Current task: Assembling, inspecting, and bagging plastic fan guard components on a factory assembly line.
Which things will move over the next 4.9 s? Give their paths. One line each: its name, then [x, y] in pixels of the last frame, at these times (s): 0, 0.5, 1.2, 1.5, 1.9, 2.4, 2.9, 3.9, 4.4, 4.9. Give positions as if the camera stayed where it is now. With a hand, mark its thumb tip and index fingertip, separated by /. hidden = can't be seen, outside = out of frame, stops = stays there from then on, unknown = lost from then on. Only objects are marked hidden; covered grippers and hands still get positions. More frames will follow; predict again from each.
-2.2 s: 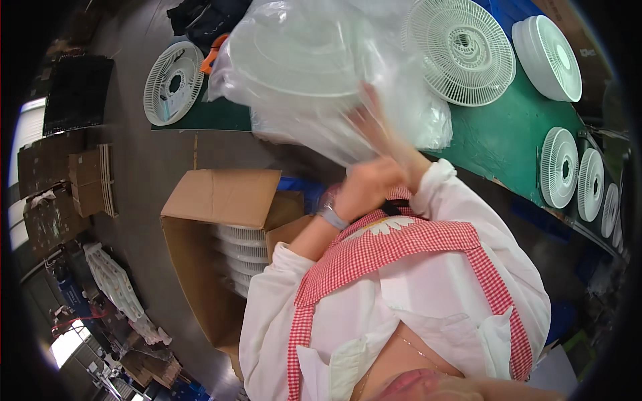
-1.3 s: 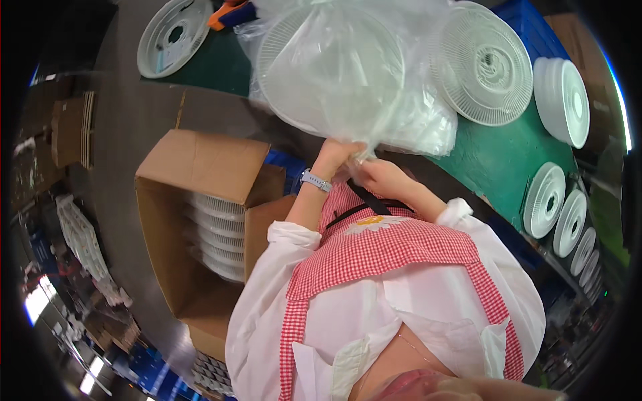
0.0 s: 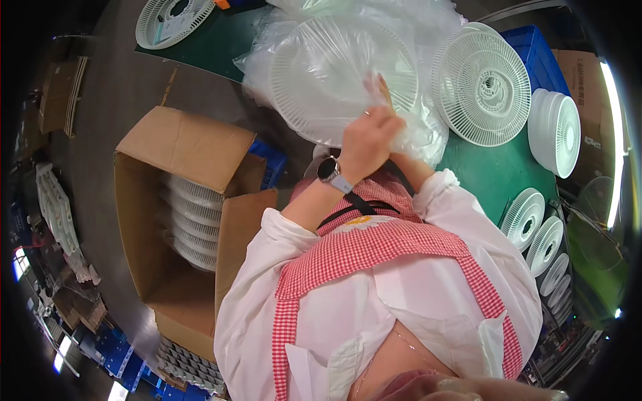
assembled white fan guard: [344, 78] [343, 75] [341, 85] [335, 86] [333, 92] [173, 267] [193, 276] hidden hidden hidden
clear plastic bag: [336, 78] [335, 77] [336, 83] [331, 84] [329, 90] [176, 267] [193, 276] hidden hidden hidden
white rear fan guard with open hub: [545, 247] [545, 247] [545, 247] [545, 247] hidden hidden hidden [553, 258] [550, 214] [508, 181]
green craft knife: hidden hidden hidden hidden hidden hidden hidden [519, 238] [519, 238] [497, 215]
left hand: [390, 137]/[393, 117] [366, 106]/[364, 83] [343, 104]/[340, 91] [339, 100]/[335, 97] [303, 140]/[304, 135] [194, 315]/[177, 309] [191, 281]/[187, 292] [443, 164]/[449, 159] [538, 190]/[552, 167] [488, 170]/[493, 145]
right hand: [357, 115]/[360, 87] [343, 126]/[339, 115] [349, 96]/[352, 95] [375, 94]/[375, 83] [330, 107]/[345, 107] [194, 276]/[194, 265] [254, 265]/[248, 259] [529, 266]/[525, 260] [560, 260]/[556, 255] [493, 225]/[498, 221]

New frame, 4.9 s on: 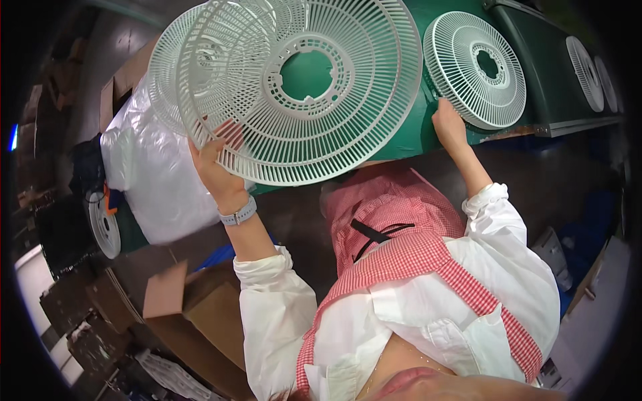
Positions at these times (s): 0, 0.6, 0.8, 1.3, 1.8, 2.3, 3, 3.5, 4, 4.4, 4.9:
white rear fan guard with open hub: [303, 80] [353, 104] [350, 106] [337, 140] [338, 141] [340, 139] [337, 139] [337, 136] stops
green craft knife: [434, 94] [392, 136] [393, 145] [397, 166] [395, 172] [397, 174] [397, 168] [398, 163] [397, 165] [398, 158] [400, 164]
left hand: [217, 142]/[201, 118] [328, 170]/[277, 148] [323, 171]/[298, 156] [328, 196]/[314, 213] [338, 197]/[330, 201] [350, 203]/[343, 188] [347, 206]/[325, 188] [347, 205]/[325, 183] [350, 203]/[320, 186] [345, 201]/[319, 181] [353, 203]/[326, 178]
right hand: [439, 111]/[439, 100] [399, 145]/[396, 131] [401, 152]/[397, 141] [403, 172]/[399, 161] [400, 179]/[400, 172] [401, 183]/[404, 176] [396, 183]/[395, 175] [396, 176]/[399, 169] [395, 179]/[395, 172] [395, 172]/[398, 166] [398, 178]/[397, 171]

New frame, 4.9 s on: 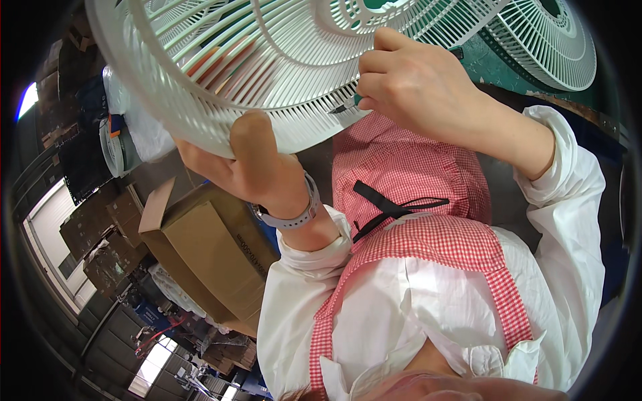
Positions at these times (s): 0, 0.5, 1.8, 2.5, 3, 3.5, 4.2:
green craft knife: [391, 84] [388, 72] [399, 83] [396, 73] [400, 82] [396, 69] [399, 78]
left hand: [249, 122]/[184, 85] [252, 119]/[191, 79] [250, 118]/[190, 71] [247, 116]/[187, 72] unknown
right hand: [375, 101]/[376, 90] [373, 87]/[376, 80] [384, 100]/[387, 90] [382, 85]/[384, 75] [387, 96]/[388, 88] [382, 82]/[383, 72] [387, 91]/[388, 84]

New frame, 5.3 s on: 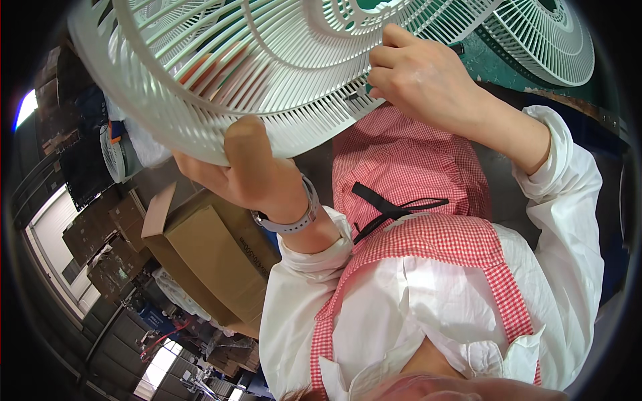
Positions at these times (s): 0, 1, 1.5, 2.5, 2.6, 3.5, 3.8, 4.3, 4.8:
white rear fan guard with open hub: [301, 35] [301, 33] [303, 27] [272, 69] [279, 79] [262, 8] outside [153, 1] [178, 3]
green craft knife: [398, 76] [410, 70] [408, 65] hidden hidden [467, 38] stops
left hand: [246, 132]/[208, 89] [232, 125]/[230, 127] [242, 120]/[241, 116] [183, 215]/[193, 165] [198, 196]/[191, 153] [216, 107]/[201, 82] [196, 96]/[170, 59] [119, 44]/[87, 14] unknown
right hand: [385, 86]/[390, 79] [398, 80]/[399, 75] [394, 77]/[397, 69] [508, 57]/[520, 3] [493, 54]/[491, 7] outside unknown

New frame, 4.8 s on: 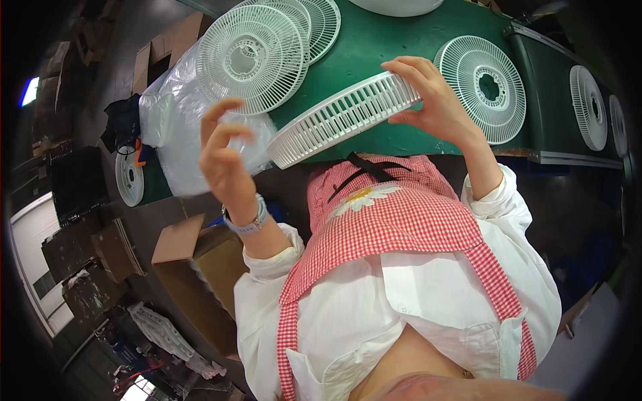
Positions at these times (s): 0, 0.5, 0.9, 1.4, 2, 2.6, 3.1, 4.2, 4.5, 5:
white rear fan guard with open hub: [346, 118] [377, 120] [375, 132] [364, 162] [370, 165] [367, 168] [368, 160] [372, 178] [378, 179] [375, 149]
white front fan guard with solid hub: outside outside outside [377, 5] [365, 99] [358, 119] [365, 126] [377, 134] [380, 136] [377, 117]
left hand: [289, 159]/[276, 113] [341, 164]/[317, 130] [356, 171]/[337, 141] [355, 197]/[349, 167] [363, 198]/[355, 165] [364, 197]/[357, 166] [379, 183]/[334, 116] [379, 191]/[371, 142] [383, 188]/[383, 145] [350, 169]/[325, 117]
right hand: [395, 118]/[385, 67] outside outside outside [414, 99]/[396, 81] [403, 118]/[384, 105] [391, 128]/[373, 123] [397, 165]/[378, 144] [400, 166]/[379, 145] [423, 160]/[420, 97]

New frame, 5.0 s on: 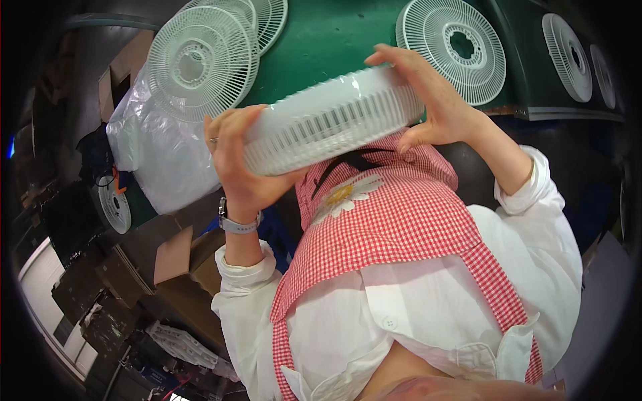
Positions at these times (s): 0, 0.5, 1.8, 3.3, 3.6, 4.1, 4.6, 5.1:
white rear fan guard with open hub: [333, 135] [325, 135] [304, 150] [291, 158] [296, 151] [297, 144] [330, 95] [288, 107]
white front fan guard with solid hub: [323, 100] [314, 104] [287, 122] [278, 126] [281, 123] [286, 113] [327, 91] [290, 103]
left hand: [311, 163]/[266, 111] [331, 151]/[297, 95] [295, 175]/[242, 136] [301, 169]/[266, 117] [302, 168]/[263, 122] [286, 169]/[234, 124] [224, 174]/[217, 172] [212, 139]/[209, 140]
right hand: [396, 138]/[378, 63] [377, 130]/[342, 67] [344, 146]/[324, 110] [345, 152]/[309, 132] [335, 157]/[309, 101] [358, 128]/[332, 78] [381, 51]/[382, 46] [240, 148]/[243, 140]

